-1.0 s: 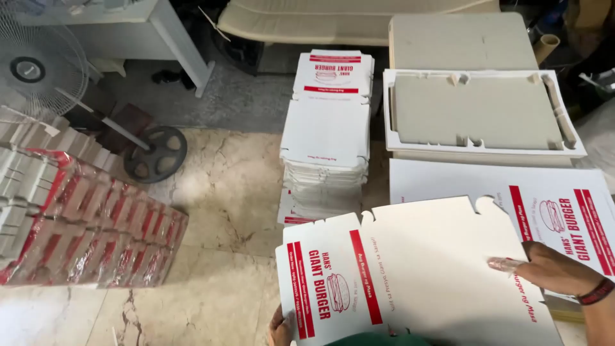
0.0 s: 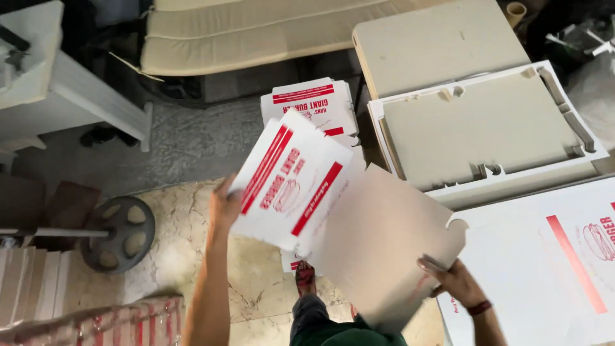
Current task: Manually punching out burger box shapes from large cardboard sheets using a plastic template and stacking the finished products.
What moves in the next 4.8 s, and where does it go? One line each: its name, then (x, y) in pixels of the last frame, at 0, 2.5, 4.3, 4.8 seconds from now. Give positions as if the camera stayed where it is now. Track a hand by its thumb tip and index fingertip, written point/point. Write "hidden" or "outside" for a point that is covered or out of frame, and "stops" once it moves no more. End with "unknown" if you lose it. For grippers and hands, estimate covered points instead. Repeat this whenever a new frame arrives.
punched-out burger box blank: (346, 221) (337, 169) stops
bunch of printed cardboard sheets: (543, 269) (543, 269) (550, 272) (523, 267)
left hand: (239, 190)/(235, 176) (425, 286)/(412, 270) (446, 330)/(424, 319) (434, 334)/(417, 323)

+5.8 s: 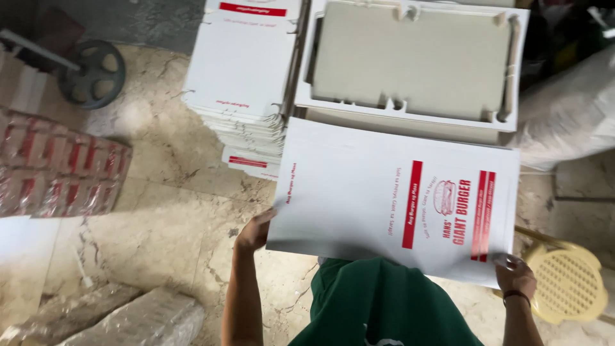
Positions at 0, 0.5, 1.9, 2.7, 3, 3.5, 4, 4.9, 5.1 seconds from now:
bunch of printed cardboard sheets: (394, 202) (383, 200) (394, 200) (373, 217) (379, 217) (386, 219) (378, 217) (366, 213) (363, 221)
left hand: (282, 217)/(289, 209) (311, 240)/(322, 225) (289, 234)/(289, 227) (292, 245)/(267, 245) (476, 270)/(454, 226) (470, 268)/(465, 222) (466, 194)/(470, 166) (468, 221)/(492, 202) (465, 220)/(492, 203)
right hand: (498, 256)/(505, 255) (510, 285)/(496, 292) (503, 270)/(498, 264) (497, 292)/(488, 285) (496, 291)/(487, 283) (481, 300)/(484, 300) (514, 283)/(499, 284) (503, 217)/(504, 223) (526, 204)/(513, 204)

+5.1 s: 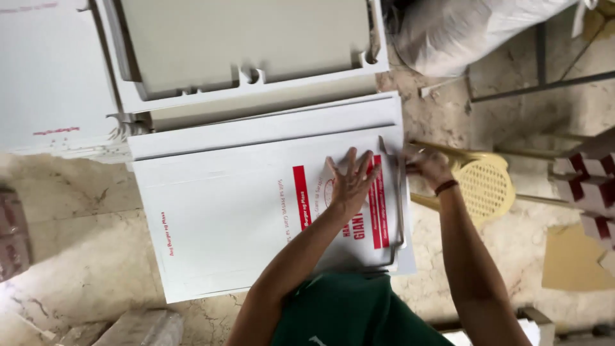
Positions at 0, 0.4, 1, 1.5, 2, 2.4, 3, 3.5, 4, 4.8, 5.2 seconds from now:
bunch of printed cardboard sheets: (274, 211) (279, 217) (287, 216) (277, 217) (287, 207) (292, 195) (290, 204) (290, 208) (293, 210) (295, 219) (288, 216)
left hand: (356, 196)/(378, 170) (357, 202)/(371, 164) (362, 203)/(367, 167) (290, 274)/(310, 256) (283, 266)/(314, 261) (296, 269)/(322, 265) (287, 261)/(321, 249) (302, 263)/(328, 240) (286, 268)/(319, 249) (284, 266)/(307, 242) (276, 264)/(299, 244)
right hand: (420, 149)/(410, 150) (373, 145)/(379, 135) (381, 143)/(387, 129) (378, 278)/(382, 263) (315, 264)/(316, 272) (305, 260)/(305, 264) (307, 260)/(310, 259) (308, 263)/(303, 278) (306, 267)/(303, 288) (301, 277)/(295, 295) (304, 275)/(304, 278)

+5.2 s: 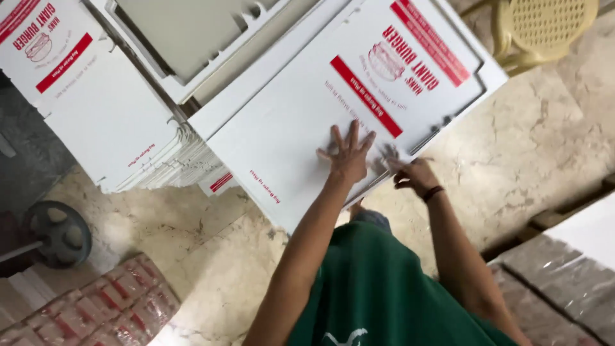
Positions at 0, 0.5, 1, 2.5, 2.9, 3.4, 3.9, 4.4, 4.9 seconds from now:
bunch of printed cardboard sheets: (346, 113) (339, 116) (347, 113) (347, 112) (347, 117) (335, 114) (337, 118) (336, 114) (338, 124)
left hand: (359, 164)/(371, 134) (286, 211)/(305, 180) (291, 218)/(304, 182) (305, 215)/(313, 175) (294, 208)/(309, 180) (316, 209)/(315, 164) (299, 226)/(305, 182) (295, 220)/(308, 179) (286, 208)/(306, 172)
right hand: (391, 160)/(393, 164) (401, 185)/(383, 181) (423, 156)/(416, 154) (420, 129)/(438, 128) (321, 229)/(320, 222) (302, 223)/(305, 236) (301, 231)/(303, 236) (302, 231)/(303, 234) (290, 222)/(287, 222)

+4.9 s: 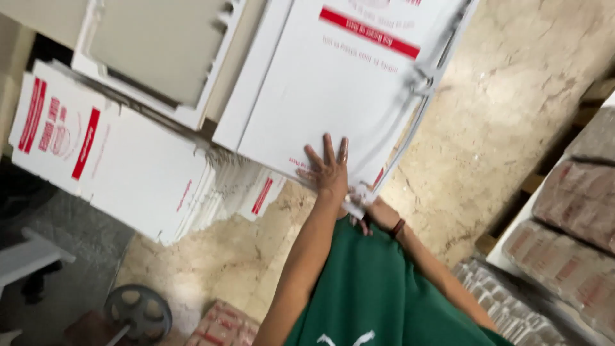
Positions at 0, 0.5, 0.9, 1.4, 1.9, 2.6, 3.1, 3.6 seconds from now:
bunch of printed cardboard sheets: (356, 67) (356, 61) (373, 69) (464, 132) (488, 93) (353, 53) (346, 45) (344, 54)
left hand: (339, 178)/(343, 133) (294, 114)/(273, 84) (308, 109)/(286, 95) (382, 167)/(388, 166) (392, 152)/(393, 134) (352, 126)/(349, 125) (392, 109)/(391, 115) outside
right hand: (352, 185)/(347, 189) (368, 178)/(366, 187) (400, 163)/(403, 162) (603, 163)/(614, 180) outside outside outside outside

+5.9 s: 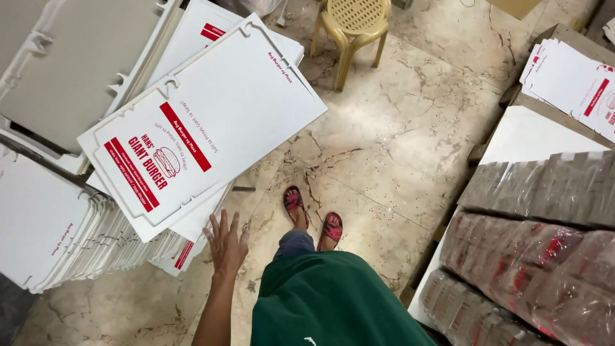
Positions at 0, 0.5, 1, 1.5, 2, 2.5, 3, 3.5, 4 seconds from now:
bunch of printed cardboard sheets: (202, 127) (202, 127) (179, 130) (205, 108) (234, 89) (196, 114) stops
left hand: (248, 231)/(238, 213) (247, 220)/(239, 201) (228, 189)/(225, 164) (268, 150)/(265, 125) (296, 112)/(282, 88) (293, 99)/(278, 79) (292, 107)/(285, 81) (291, 103)/(281, 76) (284, 90)/(275, 63)

